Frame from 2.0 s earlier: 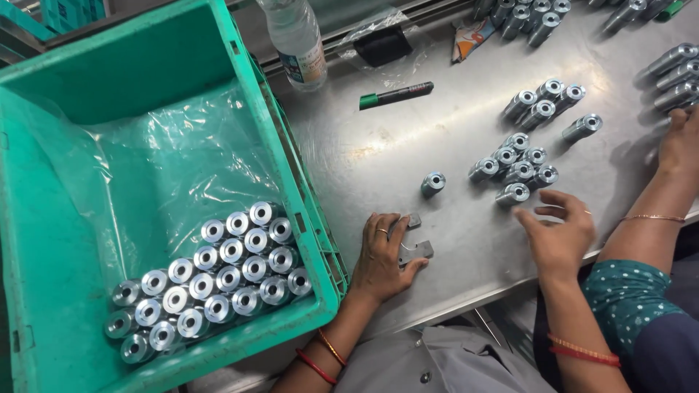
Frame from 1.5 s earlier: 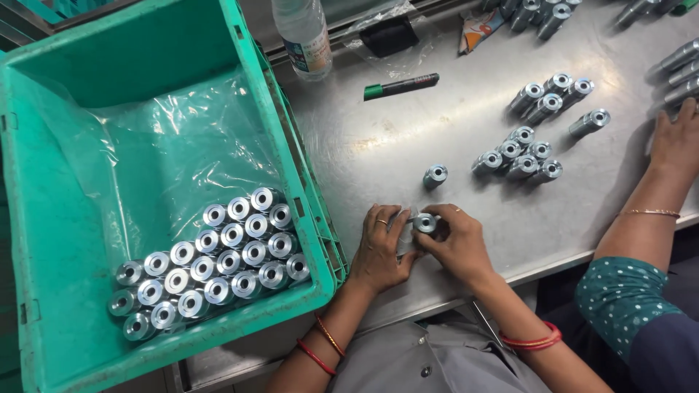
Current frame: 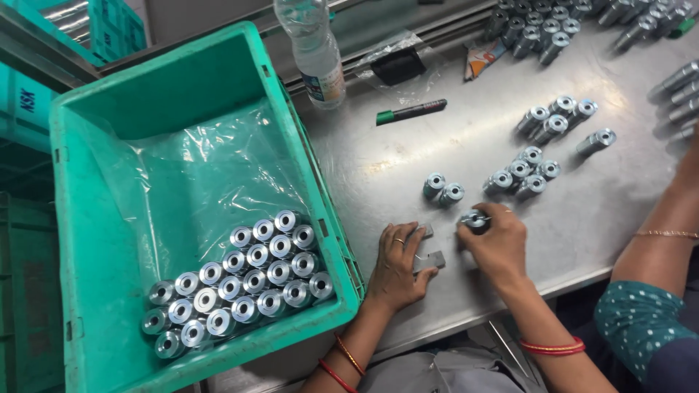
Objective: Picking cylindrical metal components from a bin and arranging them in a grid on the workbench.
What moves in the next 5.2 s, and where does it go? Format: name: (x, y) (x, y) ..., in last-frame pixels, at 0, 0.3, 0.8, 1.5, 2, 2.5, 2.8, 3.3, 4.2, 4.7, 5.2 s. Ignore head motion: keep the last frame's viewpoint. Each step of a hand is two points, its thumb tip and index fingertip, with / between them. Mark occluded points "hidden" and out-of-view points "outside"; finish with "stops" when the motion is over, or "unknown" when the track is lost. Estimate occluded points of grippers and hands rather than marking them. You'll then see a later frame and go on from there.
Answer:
steel cylinder: (434, 187) (434, 187) (434, 187) (391, 186) (402, 161) (187, 108) (88, 266) (126, 297) (168, 288) stops
steel cylinder: (451, 194) (451, 194) (451, 194) (426, 181) (415, 176) (233, 146) (116, 268) (148, 271) (193, 275) stops
steel cylinder: (474, 221) (453, 182) (448, 182) (449, 182) (449, 182) (347, 144) (199, 247) (207, 248) (222, 251) stops
steel cylinder: (531, 187) (531, 187) (531, 187) (531, 187) (531, 187) (531, 187) (531, 187) (531, 187) (531, 187) (506, 211) (478, 208)
left hand: (435, 273)/(422, 228) (437, 271)/(425, 227) (441, 272)/(428, 229) outside/(404, 383) (88, 385)/(64, 379) (92, 368)/(65, 357) (76, 376)/(59, 367) (80, 374)/(72, 363) outside/(429, 363) (431, 285)/(411, 241) (429, 284)/(407, 245)
right hand: (459, 224)/(474, 209) (457, 207)/(465, 174) (475, 253)/(474, 237) (396, 190)/(409, 149) (411, 161)/(425, 144) (268, 129)/(279, 103) (124, 272)/(136, 240) (134, 300)/(159, 274) (524, 213)/(562, 187) (490, 217)/(509, 198) (467, 218)/(479, 196)

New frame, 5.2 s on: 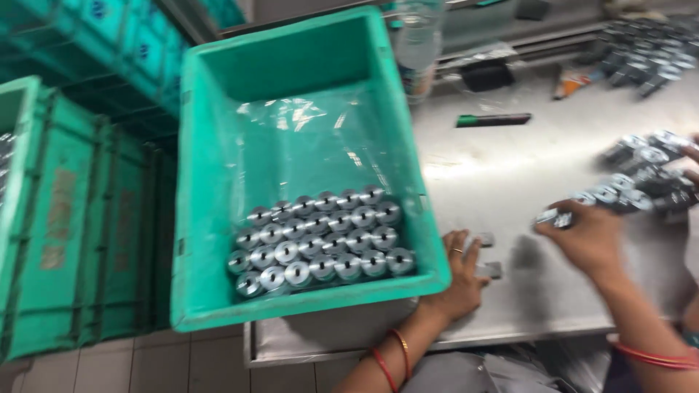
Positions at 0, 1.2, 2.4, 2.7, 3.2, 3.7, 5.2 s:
steel cylinder: (304, 206) hidden (309, 216) (311, 217) stops
steel cylinder: (552, 219) (248, 219) (240, 231) stops
left hand: (486, 281)/(472, 239) (488, 292)/(485, 281) (508, 301)/(502, 291) (487, 296)/(482, 287) (497, 299)/(487, 249) (501, 296)/(495, 252) (507, 293)/(505, 252)
right hand: (538, 227)/(554, 208) (253, 218)/(274, 216) (292, 218)/(315, 197) (237, 242)/(254, 207) (367, 202)/(352, 150) (658, 232)/outside (594, 284)/(617, 268)

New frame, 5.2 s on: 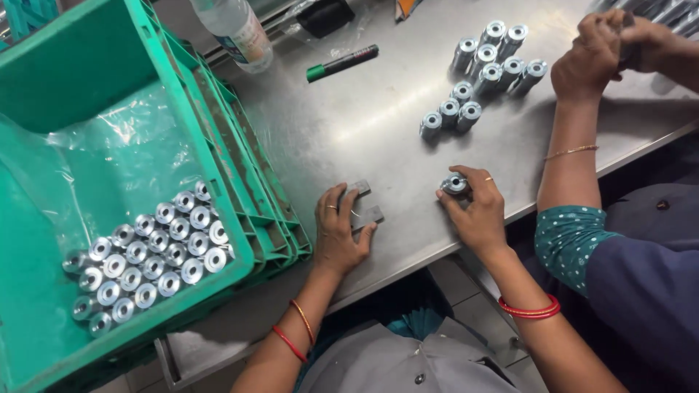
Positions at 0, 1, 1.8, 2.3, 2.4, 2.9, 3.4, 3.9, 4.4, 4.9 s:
steel cylinder: (454, 186) (391, 207) (348, 149) stops
steel cylinder: (430, 124) (430, 124) (422, 150) (403, 174) (394, 158) (356, 154) stops
steel cylinder: (467, 116) (467, 116) (467, 116) (467, 116) (467, 116) (463, 124) (382, 189) (360, 139) stops
steel cylinder: (448, 112) (448, 112) (448, 112) (448, 112) (448, 112) (448, 112) (448, 112) (438, 114) (371, 200) (358, 123)
left hand: (373, 228)/(354, 191) (379, 241)/(366, 194) (382, 241)/(361, 197) stops
right hand: (439, 193)/(452, 170) (378, 216)/(379, 194) (416, 159)/(426, 138) (396, 185)/(401, 167) (394, 174)/(400, 150) (451, 130)/(470, 116) (386, 202)/(388, 179) (455, 127)/(438, 105) (374, 214)/(374, 189) (435, 124)/(434, 91)

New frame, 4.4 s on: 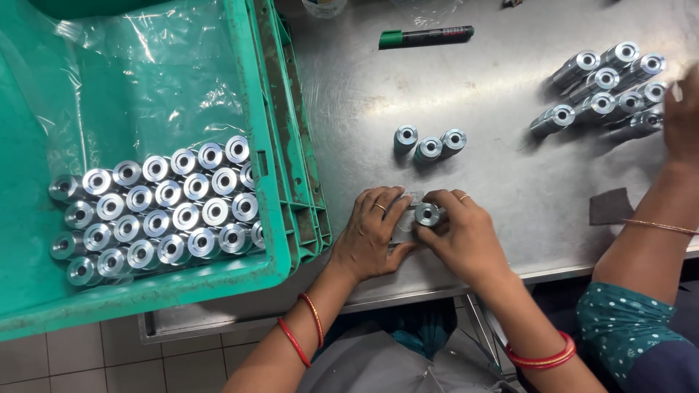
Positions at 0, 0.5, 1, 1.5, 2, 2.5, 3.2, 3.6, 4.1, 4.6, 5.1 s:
steel cylinder: (428, 215) (445, 121) stops
steel cylinder: (554, 120) (550, 126) (441, 210) (473, 141) (469, 137) stops
steel cylinder: (640, 124) (640, 124) (640, 124) (640, 124) (640, 124) (640, 124) (640, 124) (640, 124) (640, 124) (640, 124) (571, 158)
left hand: (417, 250)/(407, 196) (420, 251)/(410, 198) (420, 250)/(410, 196) (421, 251)/(411, 198) (429, 255)/(418, 201) (430, 249)/(421, 197) (429, 252)/(418, 199) (433, 252)/(423, 199) (433, 251)/(423, 199) (430, 251)/(419, 199) (429, 250)/(416, 199)
right hand: (420, 227)/(429, 198) (522, 147)/(539, 109) (431, 219)/(438, 193) (469, 160)/(485, 127) (645, 103)/(623, 91) outside outside outside (655, 93)/(673, 77) (551, 152)/(601, 134) (552, 151)/(583, 144)

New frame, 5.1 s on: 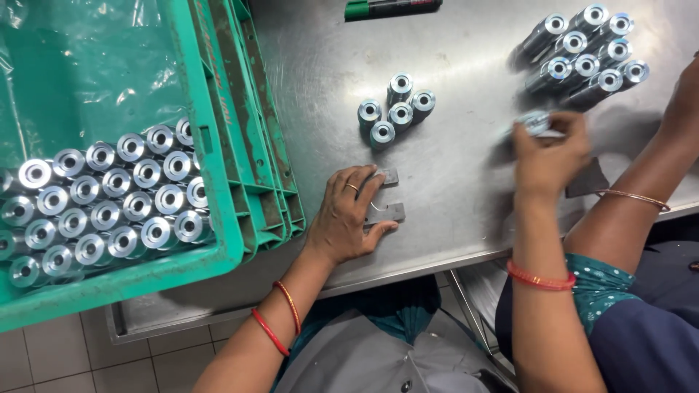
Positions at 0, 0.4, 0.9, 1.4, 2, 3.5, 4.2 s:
steel cylinder: (532, 126) (394, 194) (443, 98) (401, 89) stops
steel cylinder: (542, 37) (542, 37) (542, 37) (538, 43) (452, 153) (397, 117) (397, 117)
steel cylinder: (587, 23) (587, 23) (587, 23) (587, 23) (587, 23) (567, 14) (453, 163)
steel cylinder: (568, 47) (568, 47) (568, 47) (568, 47) (568, 47) (550, 39) (460, 107)
right hand: (517, 123)/(547, 114) (387, 208)/(394, 180) (444, 118)/(456, 96) (541, 34)/(543, 9) (430, 163)/(449, 149) (549, 29)/(574, 9) (434, 174)/(451, 154)

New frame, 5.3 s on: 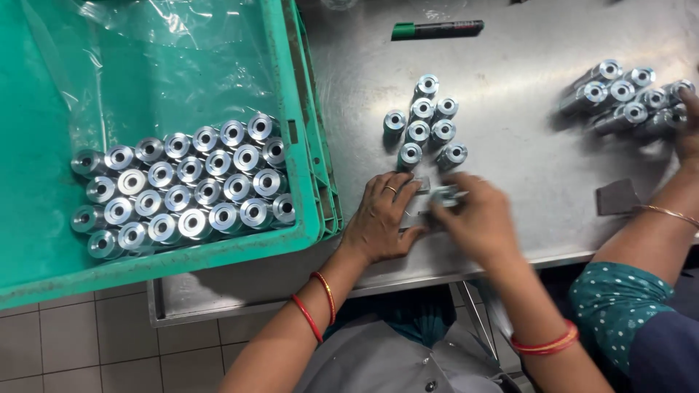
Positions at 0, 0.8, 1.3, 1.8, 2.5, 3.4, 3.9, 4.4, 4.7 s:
steel cylinder: (446, 109) (443, 98) (408, 85) stops
steel cylinder: (441, 133) (436, 121) (418, 105) stops
steel cylinder: (451, 157) (429, 142) (402, 123) stops
steel cylinder: (446, 200) (446, 133) (444, 124) stops
steel cylinder: (597, 75) (597, 75) (597, 75) (550, 106) (478, 171) (442, 144) stops
steel cylinder: (584, 97) (584, 97) (584, 97) (584, 97) (584, 97) (430, 195) (463, 145) stops
steel cylinder: hidden hidden hidden hidden hidden (683, 125) (683, 125) (661, 139) (555, 178)
right hand: (439, 200)/(450, 183) (424, 163)/(436, 86) (499, 114)/(520, 52) (548, 120)/(546, 94) (461, 181)/(470, 153) (419, 203)/(431, 182) (513, 146)/(526, 118) (613, 151)/(676, 131) (528, 179)/(556, 169)

